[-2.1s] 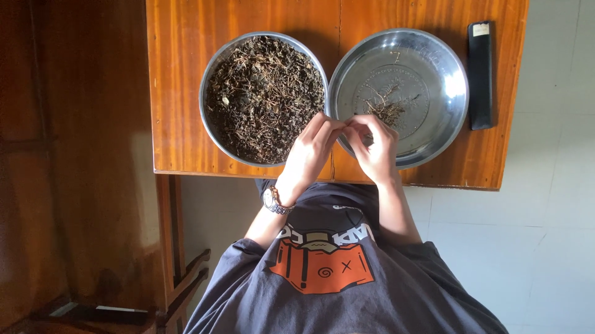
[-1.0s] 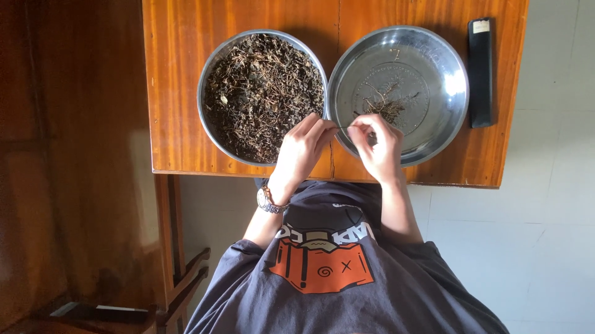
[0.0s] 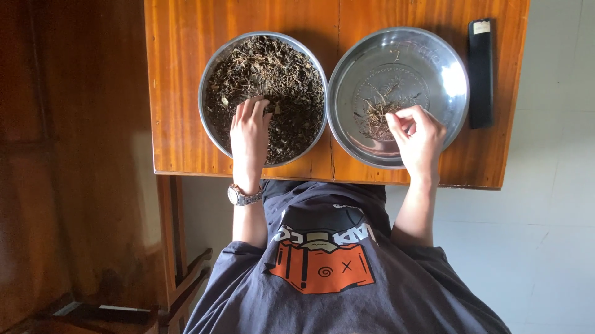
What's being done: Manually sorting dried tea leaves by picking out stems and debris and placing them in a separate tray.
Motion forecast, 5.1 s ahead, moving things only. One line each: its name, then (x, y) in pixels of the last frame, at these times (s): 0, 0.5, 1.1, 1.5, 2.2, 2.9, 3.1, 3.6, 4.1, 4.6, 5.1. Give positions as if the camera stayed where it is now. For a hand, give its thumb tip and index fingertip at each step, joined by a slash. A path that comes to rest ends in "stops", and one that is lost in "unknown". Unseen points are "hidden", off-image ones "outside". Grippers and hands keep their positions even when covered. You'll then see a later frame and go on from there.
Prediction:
thin dried tea stem: hidden hidden hidden hidden hidden hidden hidden (340, 135) (338, 135) (354, 129) hidden
left hand: (270, 113)/(267, 104) (268, 110)/(263, 110) (273, 108)/(265, 115) (271, 106)/(265, 115) (266, 111)/(265, 123) (271, 108)/(273, 119) (274, 108)/(277, 116) (336, 136)/(333, 137) (337, 137)/(330, 139) (300, 116)/(296, 116) (279, 110)/(271, 100)
right hand: (389, 114)/(397, 117) (386, 112)/(388, 115) (383, 114)/(385, 116) (381, 116)/(384, 117) (381, 115)/(383, 117) (381, 115)/(383, 117) (380, 116)/(382, 117) (343, 132)/(346, 130) (341, 132)/(343, 132) (362, 126)/(363, 131) (385, 113)/(391, 119)

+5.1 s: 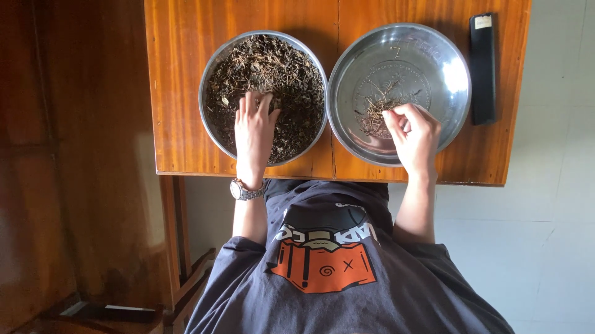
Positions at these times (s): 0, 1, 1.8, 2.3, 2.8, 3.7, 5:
thin dried tea stem: hidden hidden (313, 114) (337, 126) (381, 113) hidden hidden
left hand: (278, 109)/(271, 100) (280, 105)/(272, 107) (311, 116)/(307, 108) (335, 128)/(331, 123) (269, 106)/(257, 92) (265, 104)/(261, 107) (269, 102)/(268, 96)
right hand: (385, 111)/(390, 117) (385, 112)/(390, 114) (336, 132)/(340, 120) (336, 130)/(338, 127) (388, 113)/(388, 112) (386, 110)/(395, 105) (380, 115)/(381, 114)

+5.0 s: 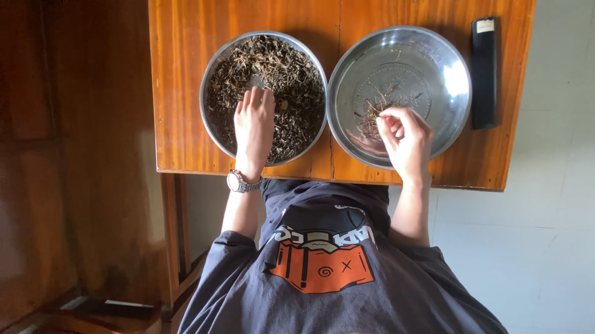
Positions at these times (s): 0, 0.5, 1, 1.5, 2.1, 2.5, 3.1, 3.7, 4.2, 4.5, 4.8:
thin dried tea stem: hidden hidden hidden (285, 117) (312, 136) (320, 134) hidden hidden hidden hidden hidden
left hand: (271, 103)/(270, 96) (271, 100)/(272, 98) (273, 106)/(272, 111) (282, 120)/(285, 119) (310, 140)/(310, 136) (315, 140)/(319, 137) (290, 138)/(274, 122) (284, 130)/(280, 122) (275, 128)/(278, 120) (278, 130)/(279, 120) (280, 128)/(278, 119)
right hand: (381, 118)/(382, 116) (380, 118)/(382, 116) (375, 117)/(376, 115) (318, 141)/(317, 138) (311, 141)/(312, 140) (316, 138)/(318, 140) (382, 118)/(389, 125) (333, 126)/(335, 123) (297, 137)/(297, 122) (293, 134)/(296, 125) (289, 133)/(293, 125)

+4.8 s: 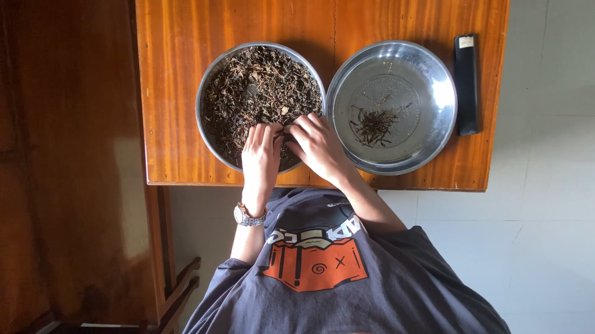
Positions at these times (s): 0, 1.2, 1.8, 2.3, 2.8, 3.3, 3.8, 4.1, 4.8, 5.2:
thin dried tea stem: (284, 133) (284, 134) (288, 132) (287, 132) (292, 133) (294, 137) (372, 115) hidden hidden hidden
left hand: (280, 138)/(279, 129) (283, 140)/(283, 133) (285, 139)/(286, 134) (285, 138)/(285, 132) (287, 138)/(291, 129) (276, 132)/(274, 128) (288, 142)/(279, 135) (285, 139)/(278, 137) (262, 120)/(261, 114) (278, 121)/(285, 112)
right hand: (288, 142)/(292, 134) (287, 140)/(291, 136) (287, 137)/(294, 134) (289, 136)/(291, 128) (291, 136)/(295, 134) (299, 137)/(299, 135) (377, 113)/(381, 114) (379, 119)/(389, 122) (381, 115)/(384, 117) (382, 114)/(385, 115)

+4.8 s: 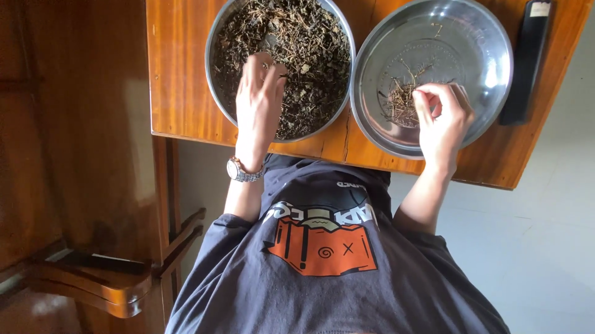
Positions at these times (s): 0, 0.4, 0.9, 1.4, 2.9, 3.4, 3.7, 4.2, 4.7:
thin dried tea stem: hidden hidden hidden hidden (325, 103) (376, 97) (421, 95) hidden hidden
left hand: (280, 77)/(280, 70) (298, 81)/(308, 71) (300, 79)/(306, 77) (305, 81)/(300, 86) (321, 106)/(322, 103) (301, 99)/(306, 96) (306, 101)/(307, 97) (304, 106)/(305, 104) (307, 107)/(311, 103)
right hand: (419, 88)/(421, 91) (420, 87)/(424, 89) (414, 94)/(424, 93) (373, 97)/(376, 95) (329, 104)/(331, 104) (387, 95)/(387, 96) (429, 92)/(434, 95) (313, 110)/(307, 93) (313, 107)/(308, 93)

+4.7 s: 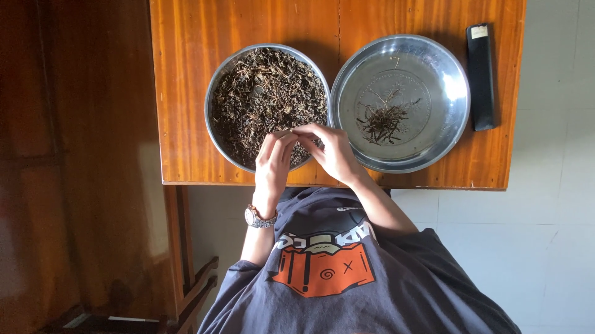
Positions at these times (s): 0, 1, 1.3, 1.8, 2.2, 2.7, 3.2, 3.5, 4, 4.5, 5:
thin dried tea stem: (295, 134) (298, 135) (294, 134) (295, 135) (296, 135) (351, 129) hidden hidden hidden hidden hidden
thin dried tea stem: hidden hidden hidden hidden hidden hidden (320, 158) (314, 153) (315, 149) (396, 113) hidden
left hand: (293, 140)/(296, 136) (293, 139)/(297, 135) (288, 139)/(292, 134) (290, 141)/(293, 137) (291, 140)/(294, 136) (289, 138)/(292, 136) (322, 161)/(318, 158) (313, 157)/(309, 154) (310, 152)/(307, 148) (289, 135)/(280, 115) (285, 132)/(278, 122)
right hand: (298, 139)/(292, 128) (301, 139)/(299, 131) (297, 140)/(293, 129) (293, 140)/(295, 132) (296, 139)/(297, 136) (358, 125)/(355, 126) (335, 146)/(325, 135) (316, 154)/(313, 150) (315, 152)/(315, 149) (401, 112)/(404, 115) (381, 116)/(388, 119)

